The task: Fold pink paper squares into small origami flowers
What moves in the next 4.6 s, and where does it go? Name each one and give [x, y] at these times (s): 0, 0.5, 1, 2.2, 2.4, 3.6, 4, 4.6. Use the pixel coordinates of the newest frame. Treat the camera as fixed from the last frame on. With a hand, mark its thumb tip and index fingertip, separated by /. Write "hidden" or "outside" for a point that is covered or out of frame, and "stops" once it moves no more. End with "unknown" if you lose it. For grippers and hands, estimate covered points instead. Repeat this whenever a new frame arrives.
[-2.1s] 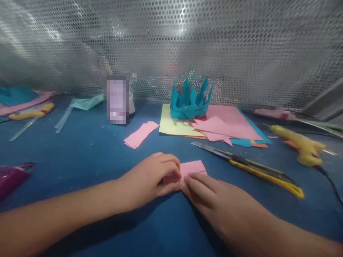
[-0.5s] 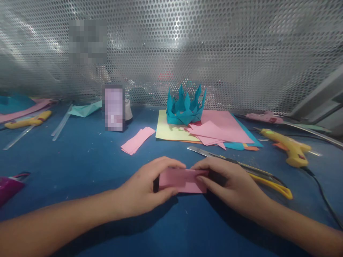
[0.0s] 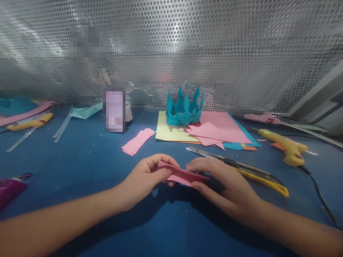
folded pink paper: [182, 176] [187, 177] [188, 183] [187, 185] [187, 188] [186, 200] [185, 193] [185, 191]
left hand: [174, 169]/[177, 168] [184, 181]/[180, 179] [187, 185]/[185, 186] [184, 188]/[184, 189] [180, 190]/[179, 192] [196, 186]/[185, 183] [191, 184]/[190, 181] [188, 179]/[188, 172]
right hand: [197, 182]/[188, 173] [199, 175]/[193, 175] [192, 182]/[190, 185] [192, 185]/[193, 189] [194, 188]/[196, 194] [202, 167]/[197, 162] [203, 176]/[186, 172] [201, 185]/[189, 192]

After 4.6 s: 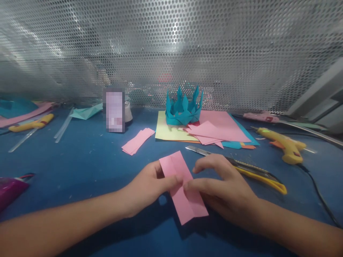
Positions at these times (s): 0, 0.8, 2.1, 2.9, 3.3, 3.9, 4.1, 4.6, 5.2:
folded pink paper: [183, 188] [181, 186] [185, 189] [187, 192] [189, 198] [190, 199] [190, 198] [190, 196] [184, 175]
left hand: [186, 176]/[186, 170] [183, 170]/[184, 171] [185, 179]/[185, 182] [187, 183]/[186, 185] [188, 187]/[190, 188] [188, 186]/[191, 188] [188, 188]/[191, 188] [189, 186]/[185, 179] [178, 170]/[182, 167]
right hand: [198, 182]/[187, 189] [191, 183]/[189, 189] [187, 177]/[192, 182] [189, 177]/[193, 184] [188, 179]/[193, 186] [188, 180]/[195, 186] [187, 179]/[195, 185] [188, 176]/[194, 183] [190, 167]/[189, 163]

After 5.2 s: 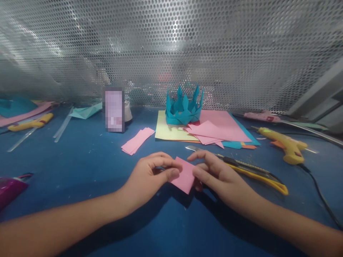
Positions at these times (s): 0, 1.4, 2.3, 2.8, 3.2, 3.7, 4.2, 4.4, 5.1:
folded pink paper: [184, 176] [184, 173] [184, 170] [184, 170] [185, 168] [182, 176] [178, 175] [180, 174] [183, 176]
left hand: [179, 170]/[183, 168] [178, 170]/[183, 167] [177, 168]/[181, 164] [176, 166]/[180, 162] [187, 181]/[186, 162] [184, 185]/[187, 161] [178, 183]/[187, 160] [182, 183]/[183, 154] [184, 191]/[185, 162]
right hand: [191, 168]/[189, 163] [187, 179]/[195, 166] [187, 182]/[203, 172] [189, 183]/[196, 163] [189, 179]/[200, 167] [189, 177]/[199, 163] [192, 171]/[199, 155] [188, 180]/[194, 163] [190, 190]/[190, 169]

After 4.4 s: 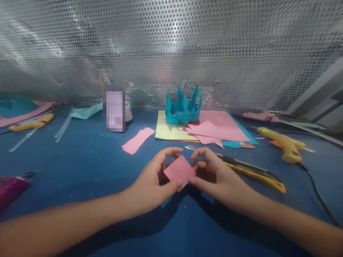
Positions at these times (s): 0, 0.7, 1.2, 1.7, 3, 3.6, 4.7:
folded pink paper: [180, 172] [182, 174] [185, 171] [186, 166] [195, 184] [181, 169] [187, 163]
left hand: [182, 181]/[182, 152] [184, 188]/[185, 161] [179, 186]/[180, 160] [177, 179]/[177, 158] [191, 199]/[184, 164] [176, 158]/[164, 157] [181, 167]/[187, 164]
right hand: [188, 177]/[193, 161] [189, 187]/[190, 167] [190, 185]/[196, 168] [192, 178]/[201, 163] [192, 176]/[195, 174] [193, 179]/[183, 175] [191, 172]/[185, 164]

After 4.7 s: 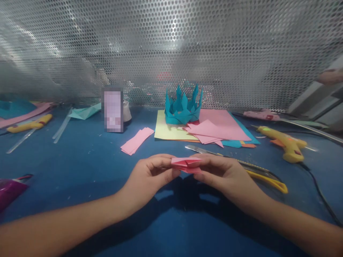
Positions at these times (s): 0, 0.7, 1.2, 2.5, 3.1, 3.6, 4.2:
folded pink paper: [186, 165] [187, 164] [188, 164] [187, 176] [191, 181] stops
left hand: [180, 169]/[186, 165] [178, 169]/[182, 168] [181, 172]/[182, 168] [180, 171]/[176, 170] [174, 174]/[183, 175] [182, 181]/[179, 169] [183, 213]/[182, 210]
right hand: [190, 174]/[184, 165] [191, 172]/[187, 167] [191, 169]/[192, 173] [189, 173]/[191, 169] [191, 172]/[194, 172] [197, 177]/[190, 168] [195, 174]/[188, 175]

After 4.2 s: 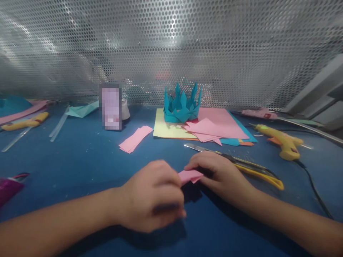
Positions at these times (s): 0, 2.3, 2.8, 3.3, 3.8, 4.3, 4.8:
folded pink paper: [190, 176] [182, 172] [182, 173] [184, 172] [183, 174] [185, 177] [185, 177]
left hand: [181, 210]/[180, 206] [169, 197]/[178, 191] unknown
right hand: [194, 171]/[187, 172] [198, 183]/[189, 182] [191, 194]/[194, 190] [192, 185]/[196, 188] [196, 172]/[191, 163] [198, 170]/[193, 172] [187, 177]/[192, 185]

